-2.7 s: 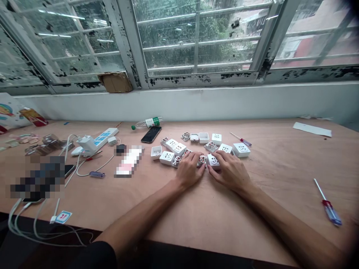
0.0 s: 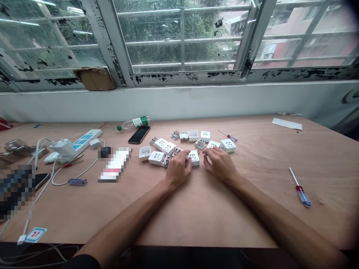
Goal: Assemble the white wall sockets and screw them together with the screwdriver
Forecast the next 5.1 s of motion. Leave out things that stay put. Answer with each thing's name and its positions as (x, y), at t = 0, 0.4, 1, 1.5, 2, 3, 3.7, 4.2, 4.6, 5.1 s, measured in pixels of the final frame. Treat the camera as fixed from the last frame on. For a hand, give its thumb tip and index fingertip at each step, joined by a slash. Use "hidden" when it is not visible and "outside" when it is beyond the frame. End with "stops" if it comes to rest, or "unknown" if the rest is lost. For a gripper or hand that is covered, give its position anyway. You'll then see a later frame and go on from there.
green and yellow screwdriver: (228, 161) (228, 161) (228, 161) (228, 161) (228, 161) (228, 161) (228, 161) (228, 161) (226, 157) (224, 152)
white socket faceplate: (194, 157) (195, 157) (198, 156) (197, 156) (200, 157) (201, 156) (198, 156) (200, 157) stops
left hand: (189, 159)/(191, 152) (194, 161)/(194, 153) (200, 163)/(197, 153) (198, 163)/(195, 153) (201, 164)/(198, 155) (201, 163)/(199, 156) (200, 163)/(200, 156) (199, 163)/(199, 156) (201, 164)/(202, 154) (201, 163)/(202, 157)
right hand: (206, 156)/(201, 155) (211, 156)/(207, 156) (213, 156)/(208, 156) (211, 159)/(207, 159) (211, 156)/(202, 154) (206, 152)/(200, 144) (202, 155)/(195, 152) (204, 159)/(197, 155) (217, 150)/(215, 148) (224, 153)/(224, 149)

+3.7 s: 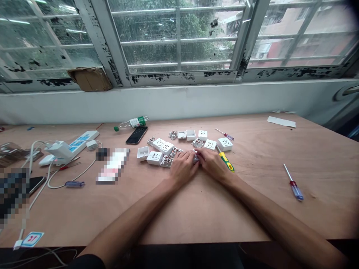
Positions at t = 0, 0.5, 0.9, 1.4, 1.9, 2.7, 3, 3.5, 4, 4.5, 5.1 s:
green and yellow screwdriver: (225, 159) (225, 159) (223, 155) (220, 151) (218, 139) (217, 142) (209, 138) (199, 138) (201, 138) stops
right hand: (199, 155)/(193, 151) (202, 158)/(195, 154) (214, 149)/(212, 147) (221, 152)/(222, 147) (216, 140)/(223, 130) (214, 142)/(221, 127) (206, 141)/(209, 122) (197, 139)/(189, 129) (197, 139)/(191, 130) (199, 139)/(193, 133) (200, 141)/(195, 133)

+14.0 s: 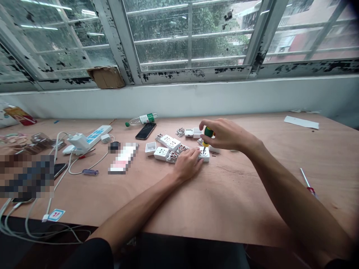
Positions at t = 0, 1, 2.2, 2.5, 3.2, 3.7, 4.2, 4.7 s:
green and yellow screwdriver: (207, 137) (206, 136) (207, 137) (207, 137) (207, 136) (216, 146) stops
left hand: (202, 160)/(202, 153) (202, 160)/(202, 153) (202, 160)/(202, 153) (202, 159)/(202, 154) (202, 160)/(202, 154) (198, 161)/(198, 155) (198, 161)/(199, 154) (195, 158)/(194, 158)
right hand: (203, 136)/(201, 133) (203, 137)/(201, 133) (202, 138)/(201, 135) (201, 137)/(202, 134) (202, 136)/(204, 134) (216, 147)/(217, 145) (216, 149)/(218, 150) (212, 154)/(210, 156)

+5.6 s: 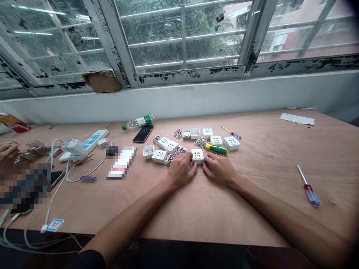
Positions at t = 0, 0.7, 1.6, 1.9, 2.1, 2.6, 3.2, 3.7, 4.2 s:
white socket faceplate: (197, 155) (196, 154) (194, 144) hidden hidden hidden (192, 144) stops
socket base with metal terminals: (201, 142) (201, 142) (201, 142) hidden hidden hidden (201, 157) (200, 155) (197, 155)
left hand: (196, 163)/(193, 160) (195, 160)/(195, 156) (199, 148)/(196, 148) (207, 140)/(203, 137) (208, 140)/(204, 135) (206, 133)/(203, 126) (200, 159)/(206, 149) (200, 157)/(201, 146) (199, 158)/(196, 146)
right hand: (205, 163)/(205, 164) (204, 162)/(203, 162) (207, 159)/(205, 157) (207, 159)/(207, 159) (207, 159)/(206, 159) (207, 159)/(206, 159) (211, 157)/(207, 158) (211, 156)/(207, 157) (198, 140)/(197, 140)

